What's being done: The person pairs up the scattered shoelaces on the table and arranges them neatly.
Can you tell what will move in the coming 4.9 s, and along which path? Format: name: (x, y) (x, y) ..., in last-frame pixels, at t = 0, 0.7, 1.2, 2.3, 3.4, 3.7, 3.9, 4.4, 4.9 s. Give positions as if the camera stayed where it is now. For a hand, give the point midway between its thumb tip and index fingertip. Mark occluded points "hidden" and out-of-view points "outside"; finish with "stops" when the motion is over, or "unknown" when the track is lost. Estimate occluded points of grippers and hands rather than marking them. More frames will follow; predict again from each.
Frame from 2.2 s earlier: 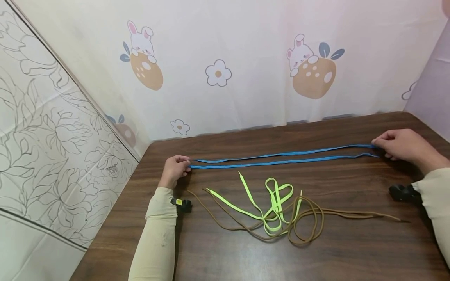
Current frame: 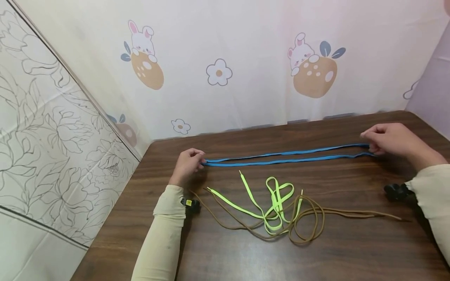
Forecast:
left hand: (210, 154) (242, 169) (251, 184) (245, 194) (253, 196) (253, 195) (254, 193) (257, 176) (261, 167)
right hand: (373, 138) (354, 138) (346, 137) (337, 140) (336, 143) (334, 145) (333, 145) (325, 146) (313, 153)

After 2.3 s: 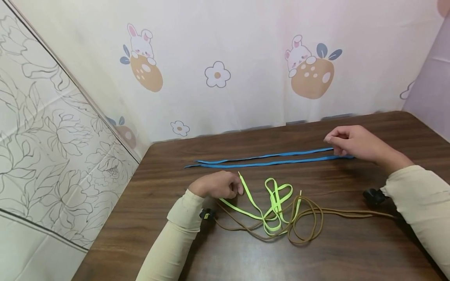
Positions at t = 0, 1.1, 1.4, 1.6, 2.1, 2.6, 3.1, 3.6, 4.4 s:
left hand: (243, 195) (252, 197) (252, 196) (252, 193) (255, 177) (259, 168) (267, 166) (272, 166) (272, 166)
right hand: (335, 141) (333, 144) (332, 145) (331, 145) (323, 146) (311, 153) (299, 161) (292, 172) (285, 185)

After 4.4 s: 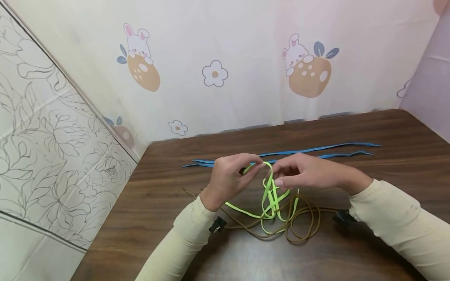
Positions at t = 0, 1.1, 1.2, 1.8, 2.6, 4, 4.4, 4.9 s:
neon green flat shoelace: (271, 198) (272, 198) (273, 198) (280, 189) (288, 181) (306, 165) (309, 158) (305, 139)
left hand: (269, 165) (265, 161) (264, 160) (261, 156) (261, 156) (247, 149) (239, 147) (228, 143)
right hand: (282, 184) (282, 195) (283, 197) (294, 183) (300, 164) (311, 151) (312, 147) (307, 142)

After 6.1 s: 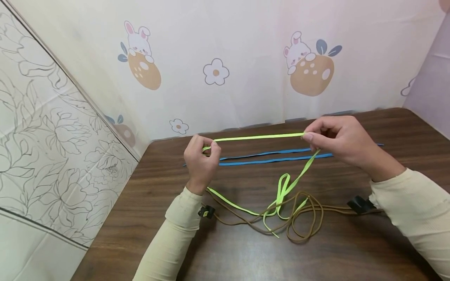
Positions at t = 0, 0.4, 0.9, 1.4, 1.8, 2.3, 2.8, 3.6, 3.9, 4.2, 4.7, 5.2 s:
neon green flat shoelace: (296, 134) (292, 139) (289, 141) (287, 140) (286, 139) (284, 137) (284, 136) (284, 137) (283, 136) (283, 139) (283, 143) (284, 150)
left hand: (219, 145) (214, 147) (209, 147) (205, 147) (203, 149) (201, 148) (201, 148) (200, 148) (197, 149) (200, 154) (200, 160) (199, 163)
right hand: (315, 140) (314, 144) (318, 145) (324, 144) (327, 143) (334, 139) (347, 136) (360, 134) (362, 133) (364, 132) (365, 135) (363, 143)

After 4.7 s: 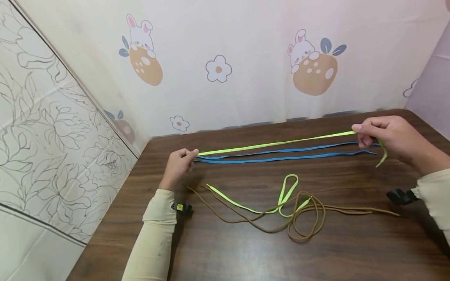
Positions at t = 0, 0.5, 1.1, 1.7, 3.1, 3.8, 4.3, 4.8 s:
neon green flat shoelace: (286, 142) (287, 149) (286, 155) (287, 160) (286, 166) stops
left hand: (201, 157) (200, 161) (202, 165) (201, 167) (197, 168) (195, 167) stops
right hand: (369, 135) (366, 143) (370, 148) (365, 152) (364, 156) (369, 157) (372, 158) (372, 155)

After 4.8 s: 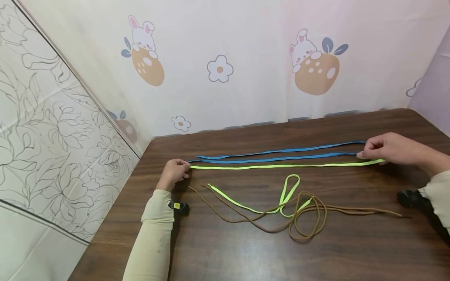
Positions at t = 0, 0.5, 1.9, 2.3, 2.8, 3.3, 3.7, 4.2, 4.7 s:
left hand: (195, 166) (194, 165) (205, 162) (213, 161) (220, 164) (228, 172) (228, 174) (227, 181) (228, 182)
right hand: (375, 155) (372, 153) (340, 155) (330, 161) (313, 168) (298, 174) (299, 177) (302, 178) (299, 174)

